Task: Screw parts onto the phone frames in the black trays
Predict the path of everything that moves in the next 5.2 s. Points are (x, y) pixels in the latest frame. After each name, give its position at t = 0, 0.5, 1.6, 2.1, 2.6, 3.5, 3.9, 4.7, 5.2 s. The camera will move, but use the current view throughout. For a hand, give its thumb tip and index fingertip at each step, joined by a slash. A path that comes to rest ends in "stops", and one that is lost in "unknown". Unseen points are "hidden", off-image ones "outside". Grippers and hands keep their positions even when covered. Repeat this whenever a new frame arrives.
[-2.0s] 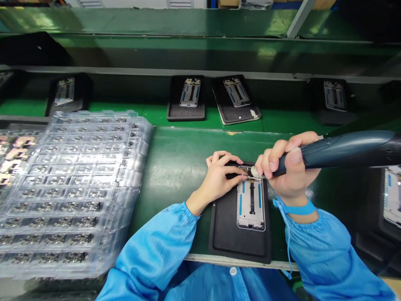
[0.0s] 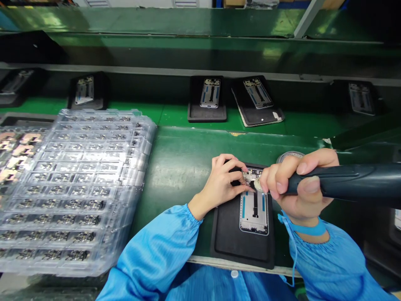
dark electric screwdriver: (338, 181) (339, 183) (308, 144) (325, 159) (341, 174) (383, 172) outside (365, 147) (353, 150)
small dark phone part: hidden hidden hidden (2, 197) (62, 157) (250, 222) hidden hidden hidden
left hand: (251, 187)/(241, 187) (253, 190)/(247, 178) (235, 188)/(244, 178) (54, 183)/(36, 177) (82, 155)/(78, 154) (247, 218)/(250, 220) (242, 205)/(245, 200) (240, 194)/(242, 183) (240, 191)/(242, 181)
right hand: (303, 181)/(301, 176) (301, 179)/(299, 175) (250, 151)/(269, 149) unknown

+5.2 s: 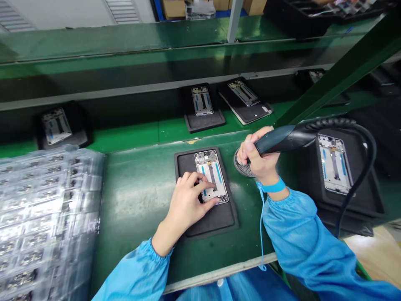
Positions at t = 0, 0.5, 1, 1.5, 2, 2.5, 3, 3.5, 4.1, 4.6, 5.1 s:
dark electric screwdriver: (279, 140) (278, 136) (281, 171) (268, 179) (269, 191) (271, 190) (327, 147) (306, 135) (305, 136) (317, 144) (254, 150)
black tray with phone frame: (205, 191) (205, 191) (205, 191) (205, 191) (205, 191) (205, 192) (167, 108) stops
black tray with phone frame: (202, 106) (202, 106) (202, 106) (202, 106) (202, 106) (202, 106) (202, 106) (229, 107) (213, 189) (215, 219) (218, 220)
left hand: (214, 198)/(214, 188) (212, 196)/(212, 187) (216, 198)/(218, 187) (218, 196)/(220, 185) (219, 196)/(221, 184) (226, 230)/(214, 191) (213, 128)/(209, 116) (216, 125)/(220, 123) (189, 234)/(207, 231) (206, 217)/(211, 214) (214, 179)/(213, 167)
right hand: (242, 143)/(251, 143) (243, 139)/(250, 141) (240, 187)/(245, 176) (224, 194)/(232, 184) (220, 203)/(228, 192) (226, 199)/(237, 188) (283, 135)/(290, 142) (275, 131)/(280, 136) (274, 132)/(282, 136) (276, 139)/(285, 142) (216, 156)/(228, 152)

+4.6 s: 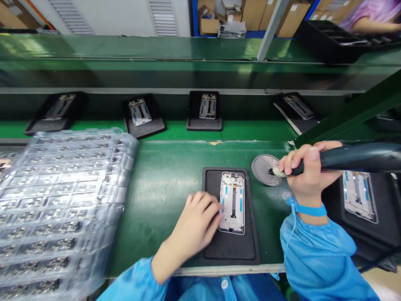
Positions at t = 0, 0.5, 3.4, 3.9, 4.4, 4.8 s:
dark electric screwdriver: (341, 158) (279, 155) (307, 174) (300, 176) (294, 177) (304, 179)
black tray with phone frame: (229, 214) (215, 191) stops
small dark phone part: hidden hidden (234, 230) (228, 215) (223, 201) (223, 201)
left hand: (218, 213)/(223, 212) (228, 180)/(228, 169) (239, 230)/(236, 230) unknown
right hand: (301, 148)/(308, 153) (243, 155)/(252, 155) (280, 163)/(290, 166) unknown

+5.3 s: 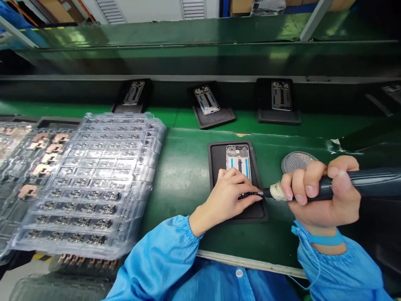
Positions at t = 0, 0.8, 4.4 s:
dark electric screwdriver: (345, 185) (345, 200) (371, 175)
black tray with phone frame: (212, 105) (212, 105) (245, 162)
left hand: (263, 200)/(261, 192) (260, 199)/(253, 198) (221, 188)/(226, 188)
right hand: (334, 174)/(332, 180) (330, 194)/(327, 196) (345, 161)/(358, 165)

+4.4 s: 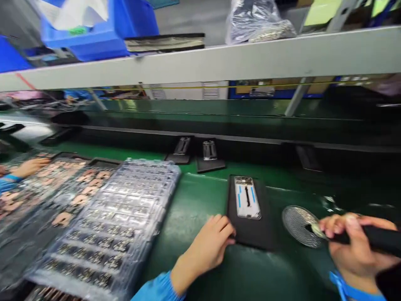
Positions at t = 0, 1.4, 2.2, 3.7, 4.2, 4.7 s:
dark electric screwdriver: (370, 237) (371, 235) (367, 232) (367, 282) (348, 253) (316, 235)
black tray with phone frame: (250, 211) (259, 267) stops
left hand: (229, 238)/(234, 239) (277, 247)/(280, 247) (270, 244)/(274, 249) (277, 235)/(269, 248) (255, 226)/(262, 223) (267, 243)/(270, 244)
right hand: (338, 219)/(358, 226) (355, 222)/(342, 232) (343, 220)/(334, 229) outside/(387, 294) (382, 268)/(350, 250) (339, 242)/(318, 230)

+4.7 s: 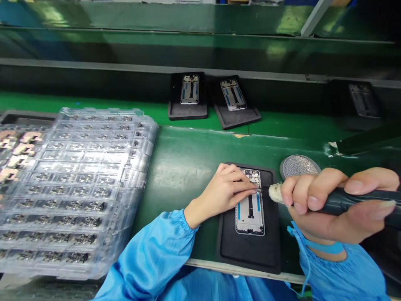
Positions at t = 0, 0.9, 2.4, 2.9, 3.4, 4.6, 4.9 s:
dark electric screwdriver: (348, 201) (318, 162) (297, 154) hidden hidden (386, 189) (394, 189)
small dark phone part: hidden hidden hidden (42, 176) (76, 172) (245, 222) (245, 222)
left hand: (257, 193)/(258, 193) (241, 178)/(241, 163) (241, 181)/(241, 161) (70, 172)/(68, 181) (94, 175)/(83, 173) (239, 220)/(243, 220) (237, 221)/(242, 213)
right hand: (387, 211)/(355, 196) (272, 155)/(282, 158) (254, 157)/(265, 154) unknown

